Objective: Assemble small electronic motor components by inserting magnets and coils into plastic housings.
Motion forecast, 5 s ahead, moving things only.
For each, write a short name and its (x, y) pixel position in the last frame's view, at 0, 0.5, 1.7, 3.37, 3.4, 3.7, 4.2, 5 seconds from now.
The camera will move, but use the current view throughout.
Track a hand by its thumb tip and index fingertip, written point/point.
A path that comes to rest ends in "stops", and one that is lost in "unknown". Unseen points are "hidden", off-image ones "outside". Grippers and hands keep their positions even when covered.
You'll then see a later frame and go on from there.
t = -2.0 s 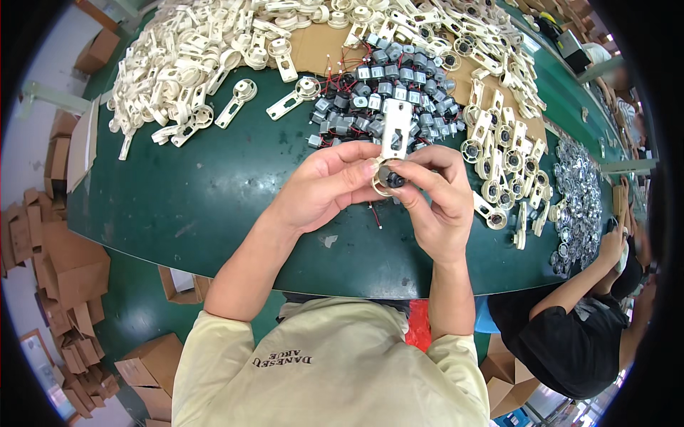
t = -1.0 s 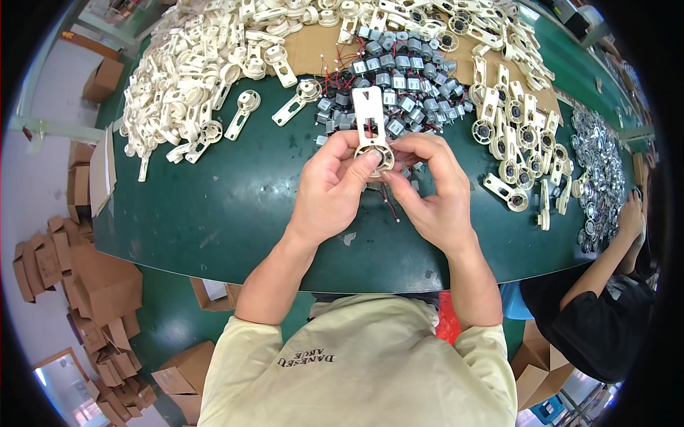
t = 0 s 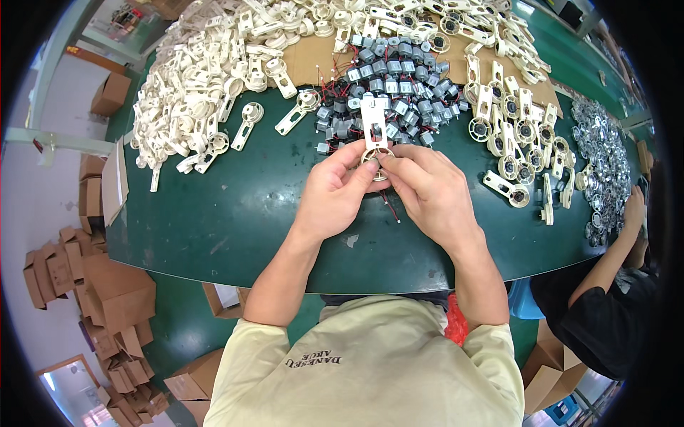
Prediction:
cream plastic housing: (376, 137) (505, 108) hidden hidden hidden hidden hidden hidden
cream plastic housing: (298, 111) (300, 106) (308, 125) (377, 135) (377, 134) (380, 132) (380, 139) (372, 136)
small wired motor: hidden hidden (409, 149) (388, 166) (387, 165) (385, 167) (384, 166) (375, 168)
left hand: (373, 163)/(382, 141) (299, 120)/(295, 101) (328, 143)/(311, 122) (366, 168)/(372, 143) (364, 166)/(370, 143) (374, 166)/(379, 146) stops
right hand: (389, 174)/(390, 160) (492, 116)/(502, 105) (403, 162)/(407, 134) (391, 174)/(395, 155) (392, 174)/(394, 155) (388, 178)/(390, 157) stops

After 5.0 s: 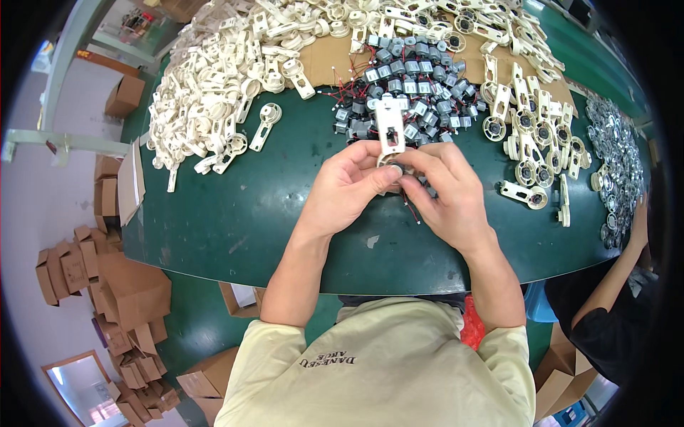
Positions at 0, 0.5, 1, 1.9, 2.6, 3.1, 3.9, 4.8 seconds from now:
cream plastic housing: (391, 137) (380, 139) (379, 130) hidden hidden hidden hidden hidden
small wired motor: (394, 169) (382, 164) (384, 155) hidden hidden hidden hidden hidden
cream plastic housing: (265, 126) (265, 126) (265, 126) (290, 129) (348, 118) (349, 117) (406, 134) (403, 136)
small wired motor: hidden hidden hidden hidden (445, 164) (408, 188) (414, 163) (408, 167)
left hand: (393, 170)/(397, 150) (387, 161)/(390, 145) (390, 162)/(391, 139) (305, 121)/(286, 118) (363, 146)/(371, 116) (356, 146)/(366, 117) (397, 177)/(401, 139) (390, 172)/(400, 142)
right hand: (407, 177)/(407, 154) (423, 163)/(416, 148) (424, 158)/(420, 144) (484, 122)/(489, 103) (435, 180)/(445, 142) (399, 207)/(408, 170) (415, 175)/(419, 154) (415, 177)/(409, 153)

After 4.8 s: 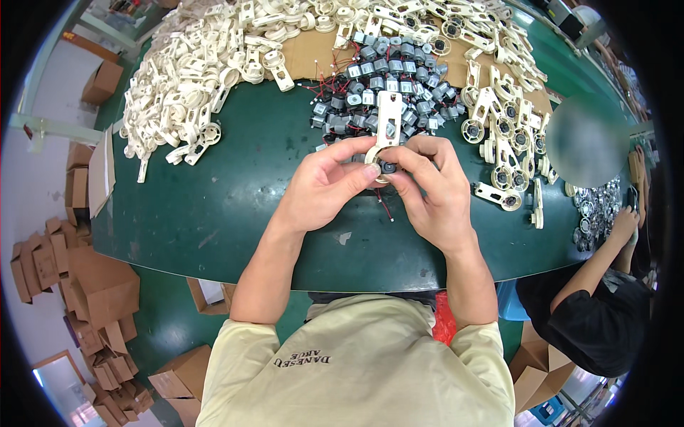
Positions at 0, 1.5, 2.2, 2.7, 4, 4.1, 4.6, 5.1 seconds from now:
cream plastic housing: (387, 136) (350, 136) (369, 128) (532, 112) hidden hidden hidden hidden
small wired motor: (388, 167) (343, 160) (373, 154) hidden hidden hidden hidden hidden
cream plastic housing: (279, 69) (279, 69) (279, 69) (282, 72) (310, 112) (307, 110) (311, 114) (342, 121)
small wired motor: hidden hidden hidden hidden (463, 129) (469, 129) (481, 135) (404, 175)
left hand: (369, 170)/(381, 141) (336, 154)/(343, 141) (369, 164)/(374, 133) (273, 69)/(278, 53) (299, 122)/(330, 113) (298, 121)/(327, 115) (309, 121)/(331, 119) (331, 128)/(358, 122)
right hand: (394, 177)/(391, 152) (371, 172)/(372, 150) (390, 161)/(389, 141) (515, 118)/(525, 113) (458, 129)/(464, 122) (463, 130)/(471, 121) (473, 138)/(483, 118) (393, 187)/(404, 162)

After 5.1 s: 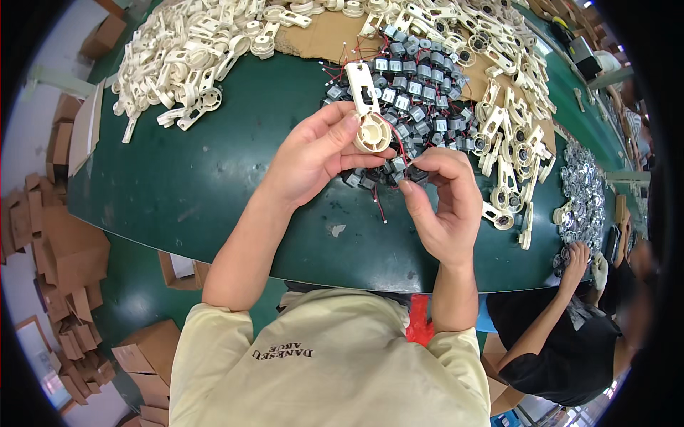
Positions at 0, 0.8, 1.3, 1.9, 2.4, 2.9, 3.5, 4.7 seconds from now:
cream plastic housing: (367, 107) (397, 133) (401, 133) (401, 137) (392, 128) (394, 130) (410, 123) hidden
small wired motor: (416, 174) (407, 166) (398, 172) (407, 167) (390, 156) (380, 155) (401, 148) hidden
left hand: (348, 112)/(374, 111) (389, 163)/(393, 140) (381, 149)/(396, 141) (385, 150)/(399, 144) (394, 168)/(397, 143) (381, 155)/(388, 140) (365, 141)/(385, 127) (289, 93)/(319, 83)
right hand: (401, 184)/(420, 161) (396, 179)/(412, 154) (400, 180)/(400, 157) (407, 175)/(417, 154) (396, 178)/(405, 147) (394, 172)/(407, 142) (416, 157)/(416, 133) (463, 159)/(475, 137)

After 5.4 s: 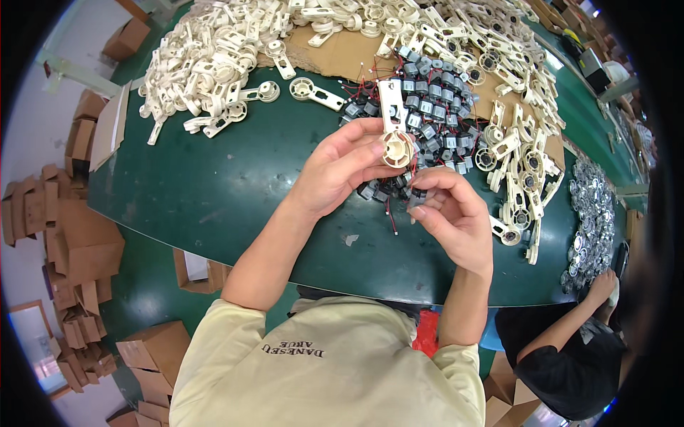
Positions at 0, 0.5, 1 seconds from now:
cream plastic housing: (394, 124) (411, 141) (421, 148)
small wired motor: (418, 197) (414, 194) (425, 178)
left hand: (374, 141)/(392, 124) (395, 167)/(405, 135) (405, 182)/(409, 153)
right hand: (414, 213)/(417, 184) (415, 203)/(417, 175) (418, 188)/(431, 162)

